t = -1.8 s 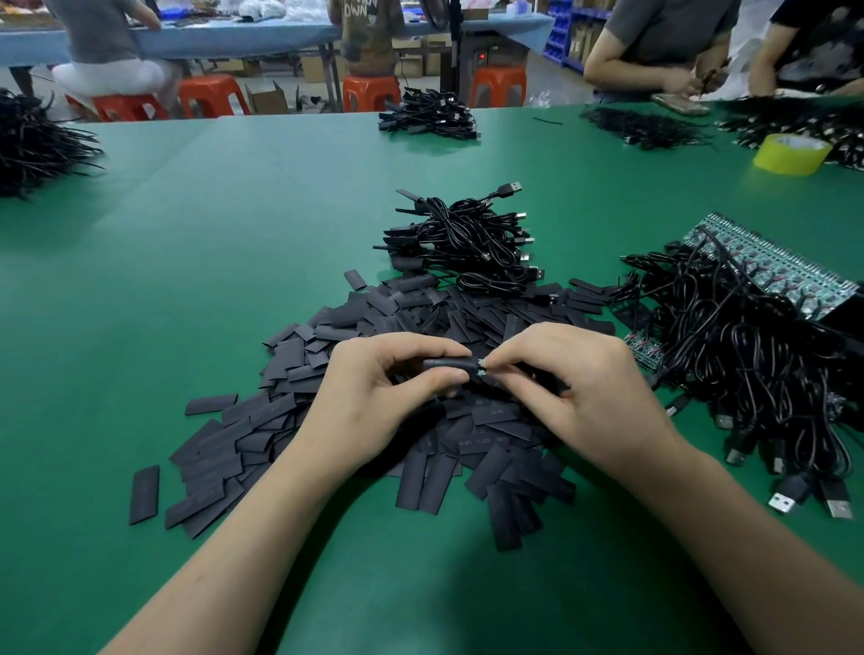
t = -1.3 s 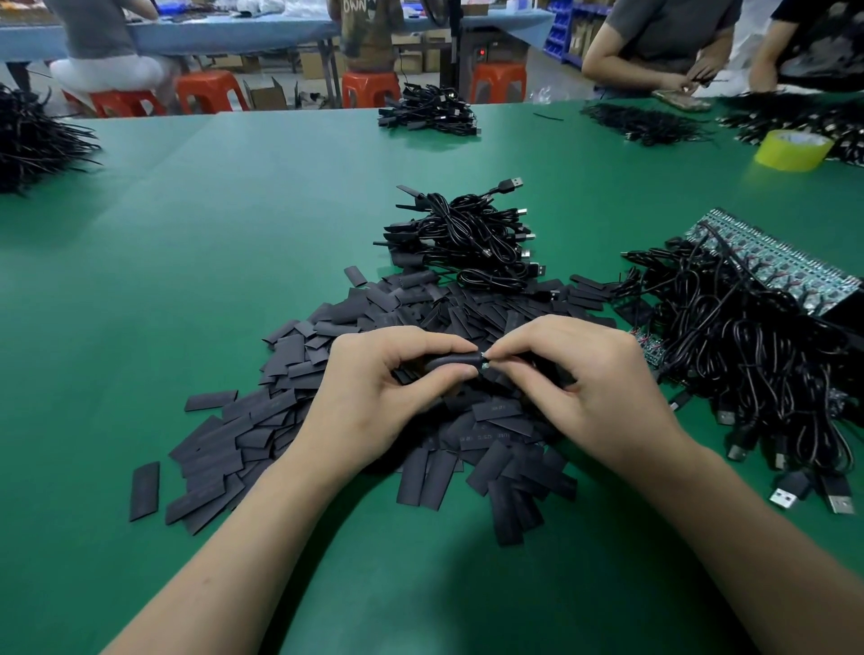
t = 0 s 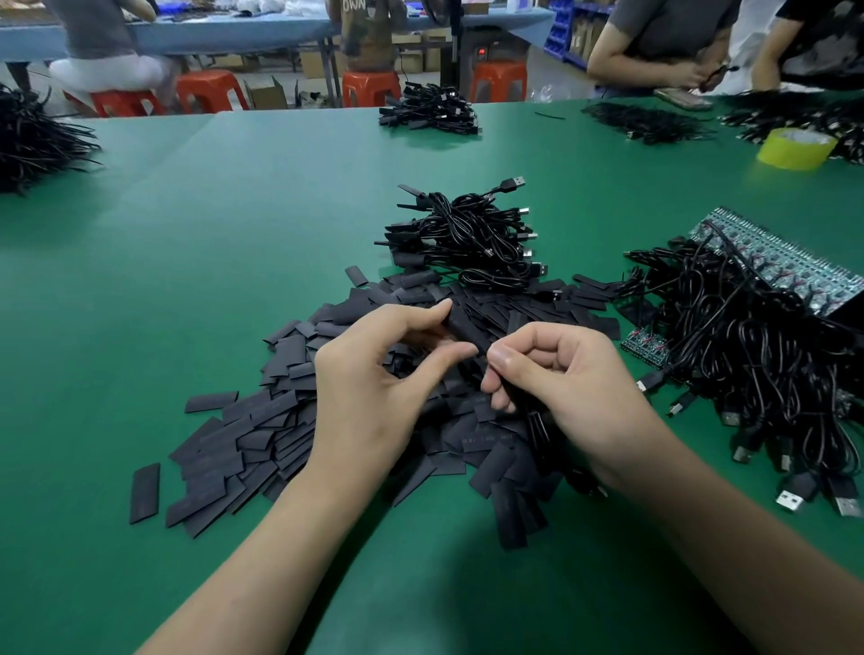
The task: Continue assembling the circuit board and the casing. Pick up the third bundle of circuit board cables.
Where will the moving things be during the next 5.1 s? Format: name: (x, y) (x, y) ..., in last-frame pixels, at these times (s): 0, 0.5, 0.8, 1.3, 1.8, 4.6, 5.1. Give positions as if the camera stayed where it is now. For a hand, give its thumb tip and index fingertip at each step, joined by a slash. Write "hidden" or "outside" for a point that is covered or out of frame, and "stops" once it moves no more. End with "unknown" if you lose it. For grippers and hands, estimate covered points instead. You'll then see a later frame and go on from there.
black USB cable with small circuit board: (540, 429) (517, 434) (516, 434) (515, 430) (516, 429) hidden hidden
circuit board strip with bundle of black cables: (753, 325) (753, 325) (753, 325) (753, 325) (753, 325) (760, 328) (678, 364)
left hand: (466, 342)/(447, 308) (478, 357)/(453, 304) (472, 358)/(456, 303) (468, 361)/(455, 307) (469, 363)/(458, 302) (768, 263)/(781, 222) unknown
right hand: (492, 352)/(489, 369) (497, 358)/(486, 359) (494, 362)/(480, 354) (490, 360)/(469, 336) (490, 357)/(471, 328) unknown

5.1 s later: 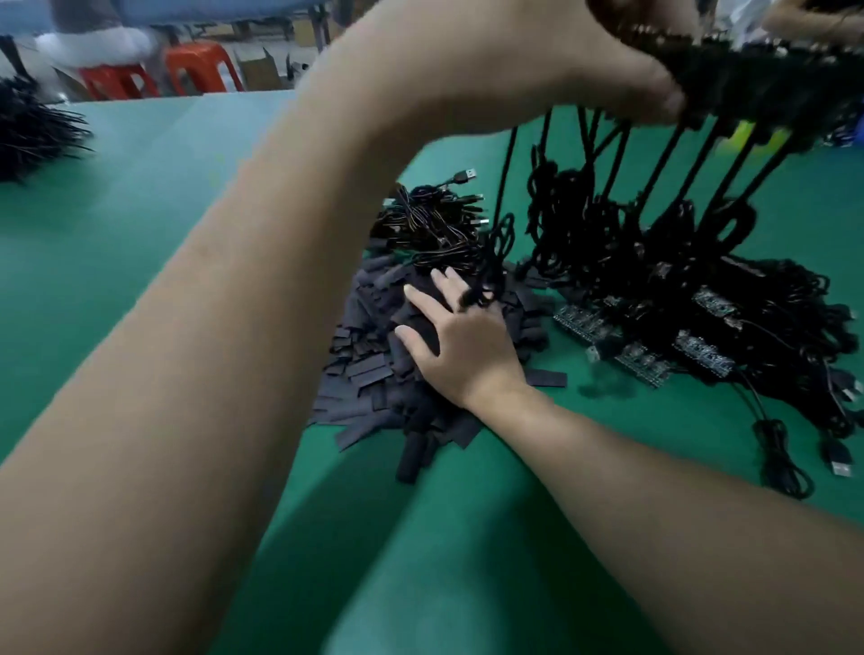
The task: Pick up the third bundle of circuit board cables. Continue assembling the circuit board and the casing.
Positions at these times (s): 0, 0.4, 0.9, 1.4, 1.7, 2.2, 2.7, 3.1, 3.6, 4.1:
circuit board strip with bundle of black cables: (586, 336) (518, 363) (426, 399) (426, 409) (431, 416) (446, 428) (463, 429) stops
black USB cable with small circuit board: hidden hidden (324, 446) (335, 448) (330, 453) (319, 460) (333, 450) (428, 354) (434, 367) (434, 374)
flat black sleeve casing: hidden hidden hidden hidden hidden hidden hidden hidden (366, 342) (384, 333)
right hand: (405, 324)/(414, 284) (527, 242)/(471, 262) (458, 329)/(459, 327) (418, 287)/(418, 279) (409, 328)/(413, 333) (417, 338)/(412, 338) (386, 333)/(390, 335) (487, 240)/(467, 256) (410, 306)/(422, 326) (407, 307)/(406, 339)

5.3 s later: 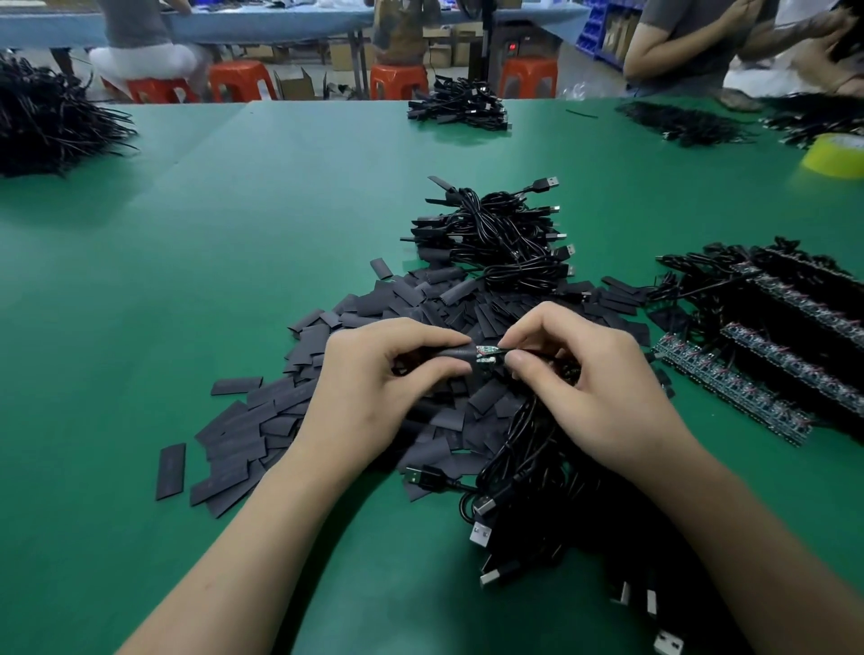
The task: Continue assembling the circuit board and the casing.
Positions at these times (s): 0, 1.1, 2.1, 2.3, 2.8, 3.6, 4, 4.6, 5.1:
circuit board strip with bundle of black cables: (567, 486) (567, 486) (567, 486) (567, 486) (567, 486) (583, 474) (572, 482) (570, 497) (601, 483)
black USB cable with small circuit board: (536, 421) (537, 420) (539, 415) (539, 415) (600, 297) (537, 196) stops
flat black sleeve casing: (452, 355) (460, 351) (477, 329) (480, 329) (509, 200) (452, 185) stops
black USB cable with small circuit board: hidden hidden hidden hidden hidden hidden (493, 486) (485, 501) (467, 470)
left hand: (462, 363)/(464, 341) (471, 361)/(477, 340) (468, 339)/(452, 309) (478, 344)/(458, 318) (486, 347)/(479, 334) (525, 403)/(534, 398) (516, 374)/(517, 377) (513, 387)/(508, 393) (489, 349)/(481, 359)
right hand: (507, 358)/(506, 357) (512, 358)/(503, 344) (518, 345)/(517, 343) (520, 344)/(521, 346) (533, 209)/(537, 208) (529, 366)/(555, 367) (522, 362)/(536, 355) (515, 369)/(516, 377) (558, 338)/(563, 354)

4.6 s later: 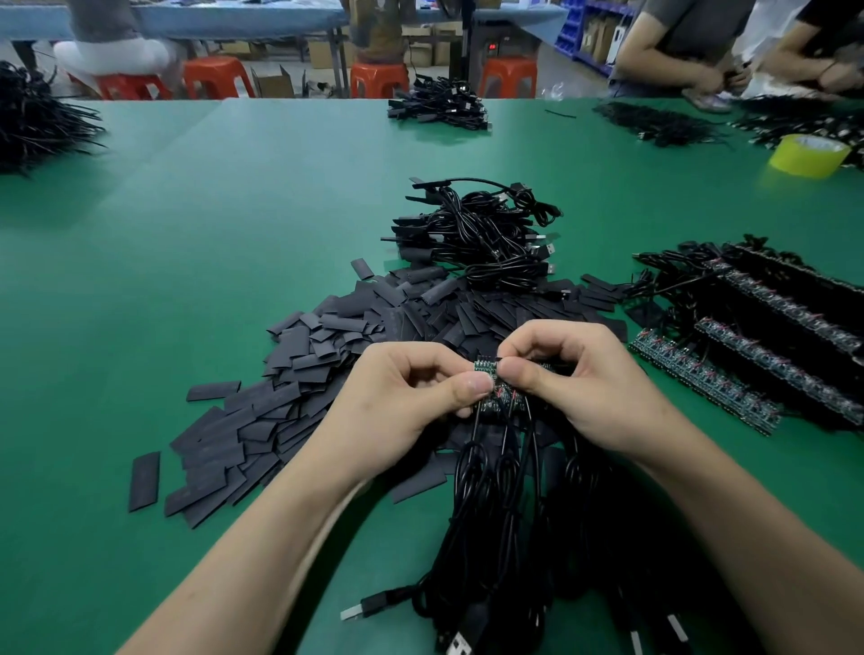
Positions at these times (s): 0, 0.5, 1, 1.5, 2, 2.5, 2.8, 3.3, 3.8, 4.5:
circuit board strip with bundle of black cables: (547, 493) (577, 478) (581, 489) stops
black USB cable with small circuit board: (466, 500) (447, 470) (462, 445) (649, 300) (533, 366) (523, 366) (525, 365) (529, 361) (540, 350) (537, 382)
flat black sleeve casing: hidden hidden hidden hidden hidden hidden hidden (419, 357) (462, 350) (442, 340)
left hand: (492, 385)/(488, 392) (467, 348)/(460, 358) (464, 338)/(462, 342) (433, 374)/(434, 348) (431, 374)/(425, 360) (399, 358)/(397, 346) (394, 355)/(392, 355) (430, 358)/(433, 360) (463, 360)/(459, 334) (449, 347)/(446, 327)
right hand: (494, 367)/(495, 375) (536, 335)/(541, 352) (462, 372)/(464, 390) (649, 234)/(636, 267) (486, 348)/(518, 362) (483, 353)/(485, 357) (486, 354)/(483, 360) (479, 363)/(484, 371) (495, 334)/(493, 350) (504, 333)/(518, 381)

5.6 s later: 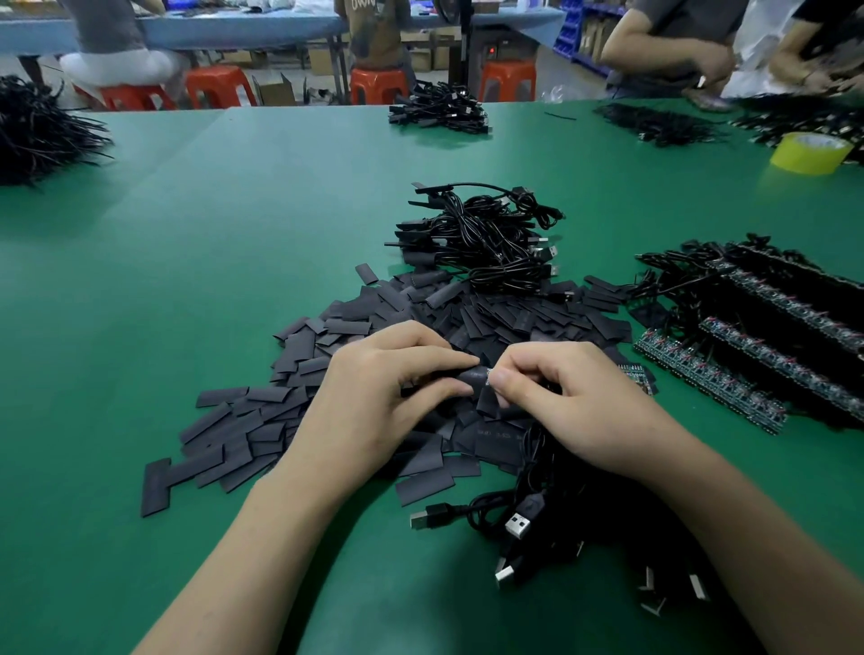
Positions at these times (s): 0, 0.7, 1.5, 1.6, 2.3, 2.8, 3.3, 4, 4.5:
circuit board strip with bundle of black cables: (590, 492) (590, 492) (590, 492) (590, 492) (590, 492) (590, 492) (590, 492) (590, 492) (594, 471)
black USB cable with small circuit board: (520, 398) (520, 399) (544, 376) (544, 376) (549, 381) (542, 378) (574, 352) (513, 202) (513, 202)
flat black sleeve casing: (467, 378) (472, 378) (472, 365) (474, 365) (478, 340) (471, 337) (497, 273) (429, 187) (429, 187)
left hand: (465, 383)/(471, 358) (476, 378)/(476, 354) (477, 372)/(478, 347) (477, 371)/(475, 341) (459, 347)/(453, 328) (450, 337)/(447, 315) (452, 333)/(436, 283) (464, 349)/(470, 323) (471, 361)/(482, 350)
right hand: (490, 371)/(508, 409) (489, 375)/(498, 410) (505, 361)/(505, 375) (504, 361)/(509, 383) (506, 349)/(506, 375) (498, 356)/(497, 380) (530, 295)/(523, 321) (518, 243)/(517, 247) (555, 374)/(577, 360)

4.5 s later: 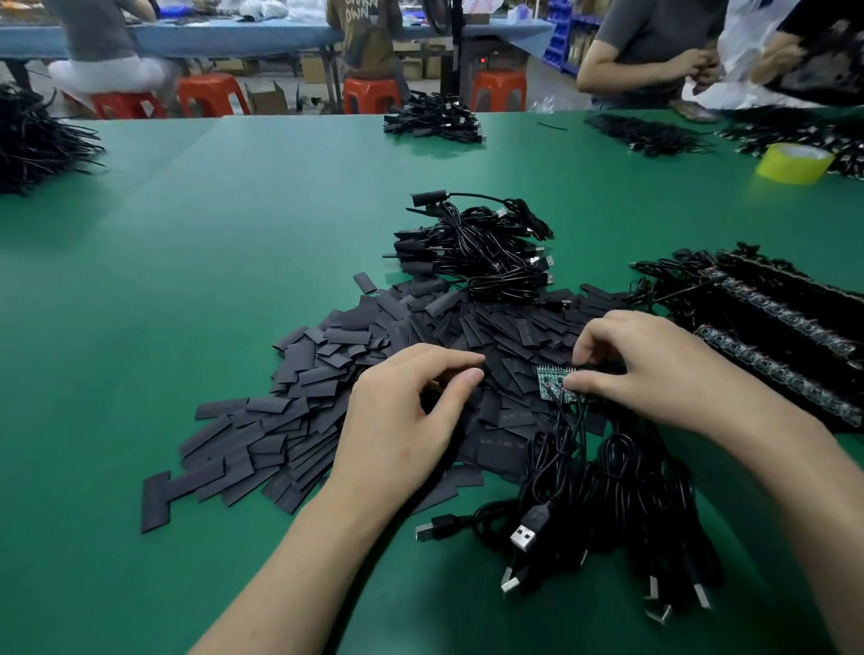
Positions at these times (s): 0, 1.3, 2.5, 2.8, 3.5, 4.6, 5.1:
circuit board strip with bundle of black cables: (597, 479) (611, 482) (589, 519) stops
black USB cable with small circuit board: (540, 473) (496, 473) (492, 467) (490, 480) (511, 463) (514, 445) (514, 444)
flat black sleeve casing: hidden hidden (430, 464) (448, 446) (454, 392) (447, 377) (451, 382)
left hand: (472, 371)/(483, 359) (477, 365)/(476, 360) (441, 487)/(427, 442) (444, 446)/(441, 439) (473, 401)/(466, 374) (457, 384)/(449, 361) (462, 385)/(458, 363)
right hand: (555, 383)/(576, 368) (552, 372)/(547, 365) (520, 337)/(519, 344) (467, 392)/(479, 394) (474, 387)/(481, 397) (491, 365)/(500, 399) (488, 376)/(495, 403)

